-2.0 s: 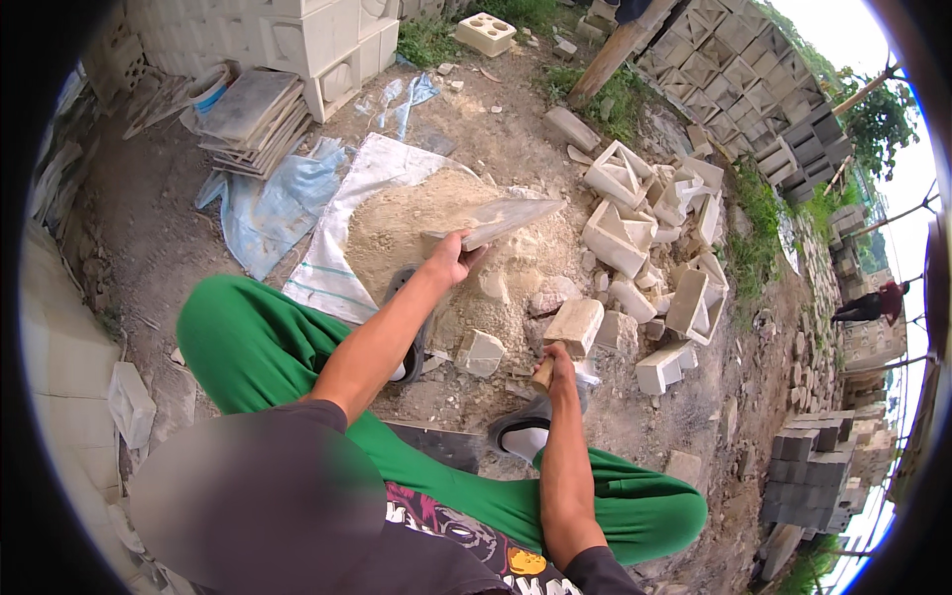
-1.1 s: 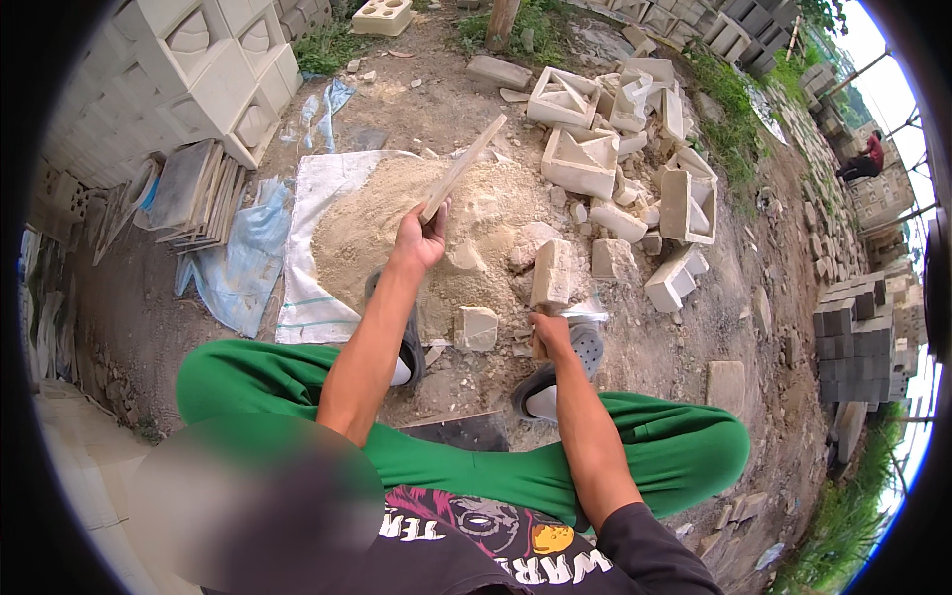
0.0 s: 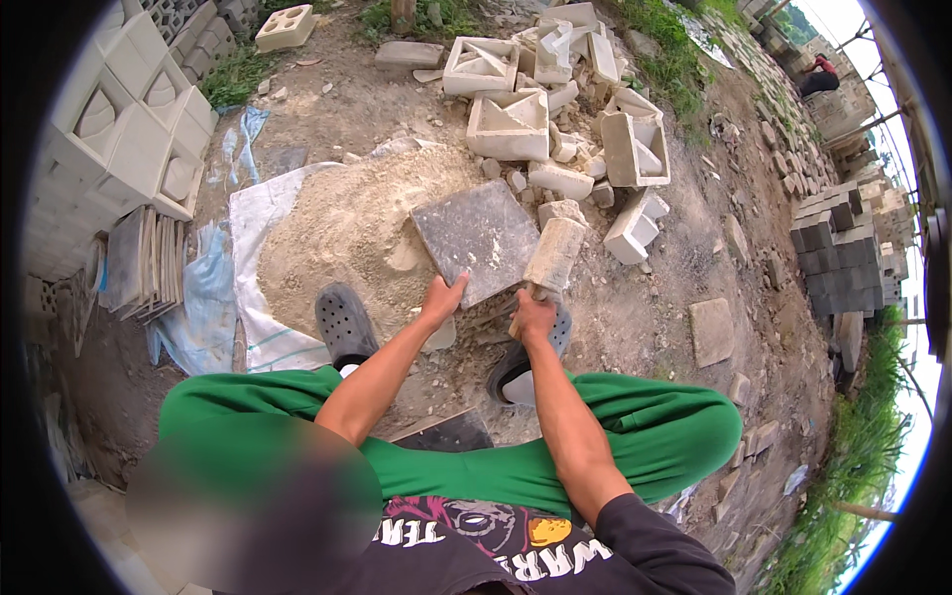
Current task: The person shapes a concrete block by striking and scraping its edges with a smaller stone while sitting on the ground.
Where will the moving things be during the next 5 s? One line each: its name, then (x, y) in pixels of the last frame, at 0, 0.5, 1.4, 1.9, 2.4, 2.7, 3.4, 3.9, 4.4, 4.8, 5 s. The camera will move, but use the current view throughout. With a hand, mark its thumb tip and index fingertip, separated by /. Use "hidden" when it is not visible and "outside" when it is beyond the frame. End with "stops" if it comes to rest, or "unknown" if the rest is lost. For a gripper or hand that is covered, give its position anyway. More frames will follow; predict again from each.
wooden mallet: (553, 257) (534, 257) (527, 254) (528, 254) (520, 254) (501, 214) (500, 208) (482, 238) (511, 187) (491, 215) (509, 185)
pale concrete chunk: (442, 336) (442, 336) (440, 263) (449, 254) stops
left hand: (466, 270)/(459, 277) (437, 356)/(430, 306) (446, 289)/(433, 237) (451, 276)/(438, 225) (450, 282)/(433, 231) (458, 280)/(426, 232) (451, 287)/(429, 232) stops
right hand: (519, 291)/(522, 299) (508, 295)/(511, 303) (503, 293)/(511, 303) (507, 296)/(512, 302) (493, 296)/(496, 303) (479, 267)/(487, 270) (484, 261)/(493, 262) (474, 288)/(485, 284) (483, 235)/(490, 224) (482, 270)/(493, 268) (480, 241)/(491, 234)

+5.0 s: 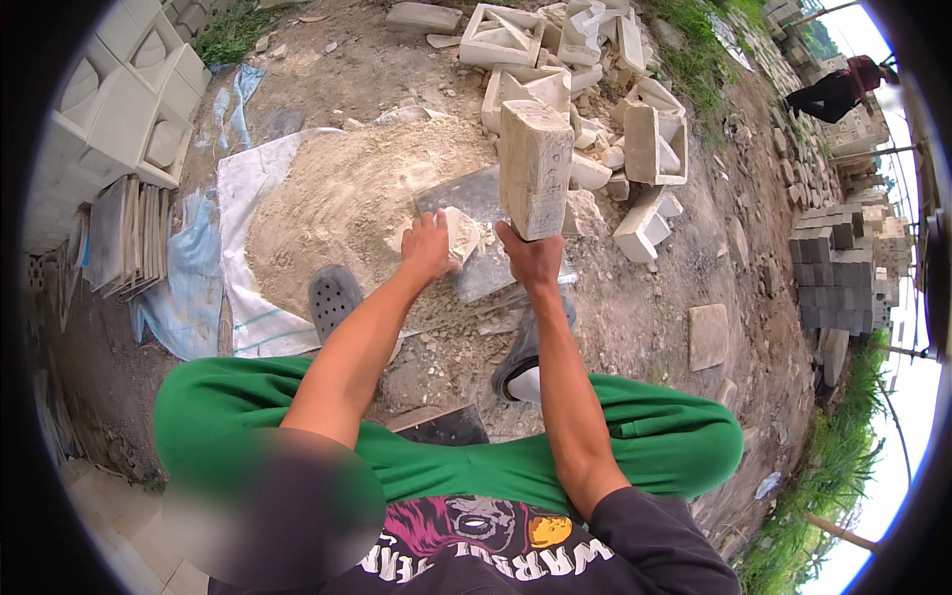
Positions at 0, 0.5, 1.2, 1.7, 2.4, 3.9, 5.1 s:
wooden mallet: (535, 171) (514, 186) (524, 176) (499, 199) (514, 207) (524, 223) (502, 215)
left hand: (457, 271)/(439, 210) (448, 268)/(446, 204) (451, 262)/(442, 203) (458, 260)/(445, 201) (457, 261)/(442, 201) (479, 249)/(477, 199) (451, 263)/(456, 208)
right hand: (499, 229)/(510, 221) (505, 248)/(516, 242) (502, 235)/(513, 235) (489, 261)/(499, 259) (500, 263)/(512, 260) (501, 273)/(506, 274) (495, 269)/(506, 266)

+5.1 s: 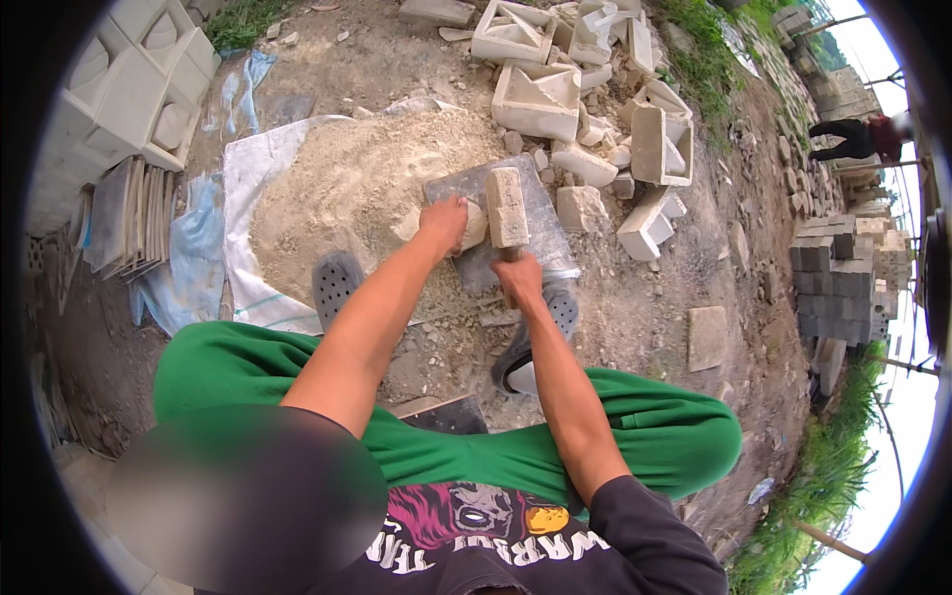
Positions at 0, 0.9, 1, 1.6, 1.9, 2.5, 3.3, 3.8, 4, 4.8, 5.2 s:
wooden mallet: (506, 210) (518, 193) (519, 190) (519, 196) (512, 208) (513, 207) (511, 215) (518, 225) (529, 221) (520, 206) (514, 210)
right hand: (497, 263)/(508, 260) (498, 249)/(506, 253) (497, 243)/(502, 246) (499, 248)/(503, 254) (504, 261)/(514, 268) (502, 263)/(509, 272) (502, 270)/(512, 276) (503, 280)/(513, 283) (501, 275)/(508, 280) (499, 260)/(505, 267) (498, 263)/(506, 265)

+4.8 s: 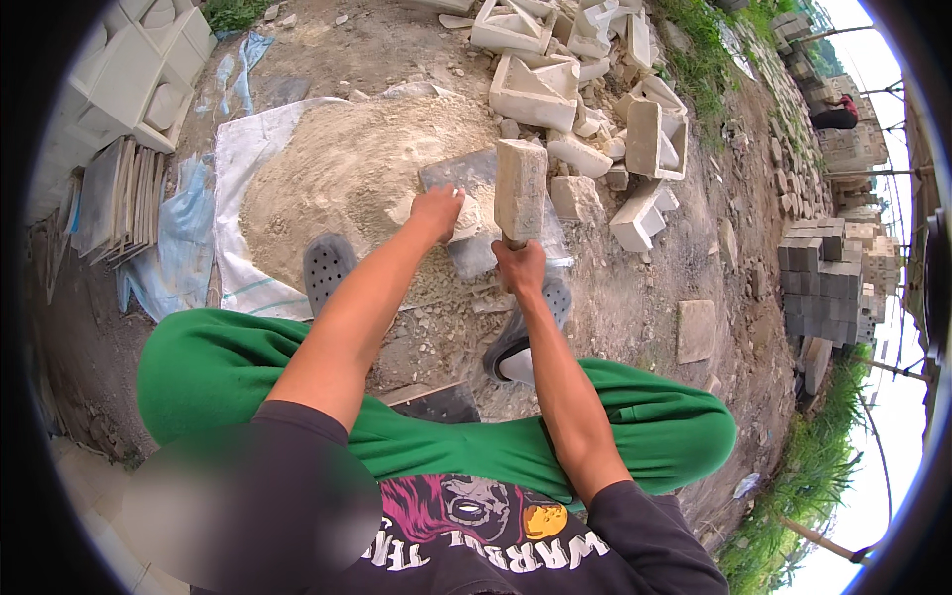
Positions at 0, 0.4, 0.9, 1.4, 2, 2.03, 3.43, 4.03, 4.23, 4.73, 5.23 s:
wooden mallet: (519, 193) (513, 196) (511, 203) (550, 221) (512, 204) (513, 200) (519, 188) (536, 206) (525, 210) (495, 212) (510, 200)
right hand: (496, 246)/(502, 253) (495, 249)/(503, 251) (488, 256)/(500, 259) (521, 263)/(533, 266) (492, 260)/(505, 262) (495, 256)/(507, 258) (503, 244)/(513, 245) (513, 257)/(522, 265) (504, 260)/(512, 270) (490, 263)/(500, 260) (498, 252)/(509, 254)

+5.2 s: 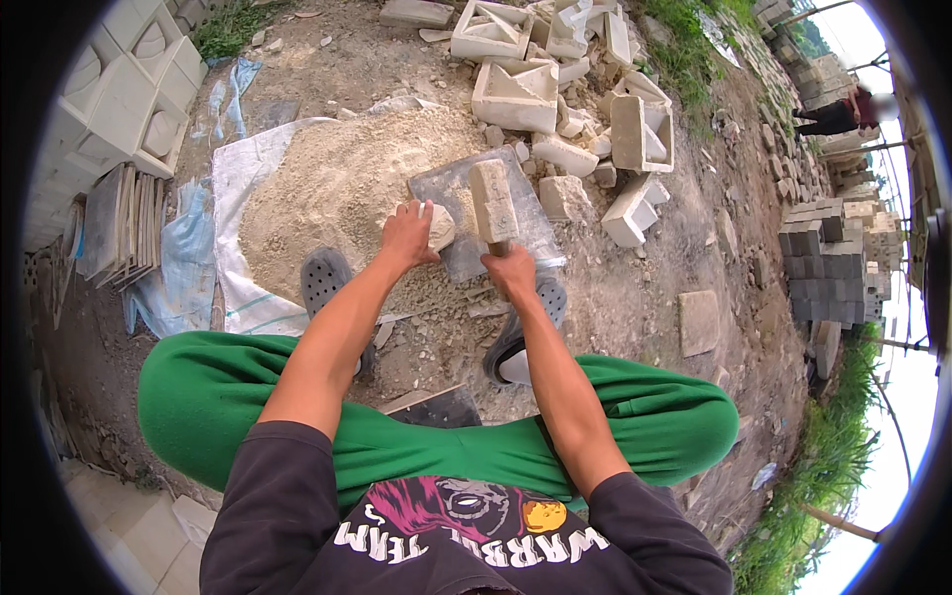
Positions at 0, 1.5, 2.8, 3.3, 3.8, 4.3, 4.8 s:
wooden mallet: (492, 204) (499, 198) (482, 199) (478, 173) (504, 202) (473, 214) (477, 217)
right hand: (484, 256)/(496, 257) (486, 257)/(496, 261) (475, 251)/(486, 251) (471, 236)/(483, 230) (495, 260)/(508, 263) (477, 267)/(492, 270) (476, 269)/(486, 263)

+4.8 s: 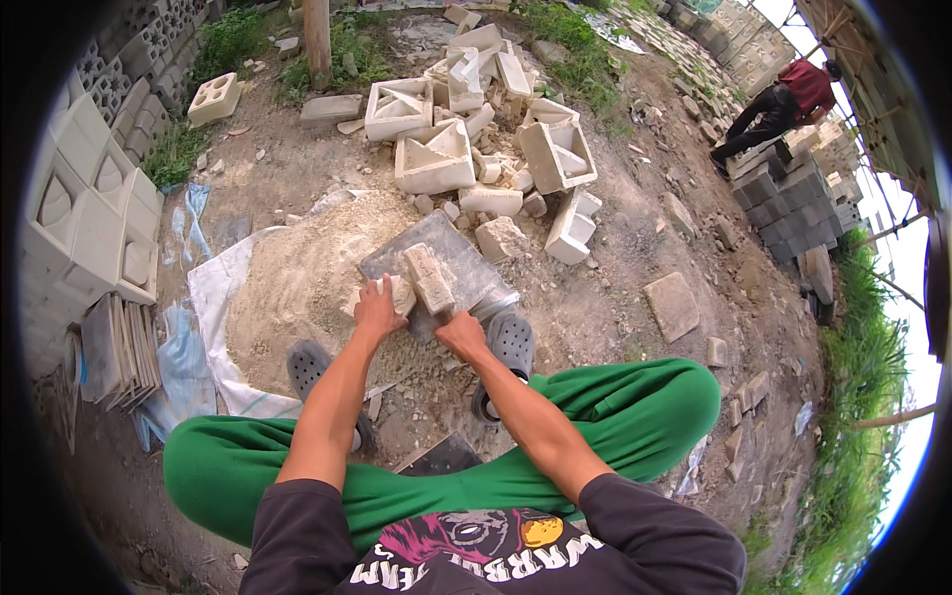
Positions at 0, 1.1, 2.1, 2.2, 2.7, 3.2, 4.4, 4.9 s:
square gray board: (443, 268) (443, 268) (443, 268) (436, 271) (427, 274) (362, 243) (319, 248) (338, 235)
wooden mallet: (428, 280) (443, 271) (472, 268) (495, 262) (500, 241) (497, 202) (390, 266) (483, 192)
pale concrete chunk: (397, 296) (400, 295) (363, 347) stops
left hand: (404, 327)/(384, 275) (410, 323)/(385, 276) (411, 342)/(391, 321) (422, 322)/(399, 326) (417, 291)/(421, 313) (346, 271)/(362, 276) (307, 274)/(314, 277) (341, 256)/(352, 265)
right hand: (440, 326)/(450, 319) (452, 320)/(467, 320) (464, 313)/(473, 321) (470, 309)/(480, 316) (483, 290)/(489, 295) (471, 255)/(476, 257) (402, 320)/(413, 319) (468, 256)/(475, 260)

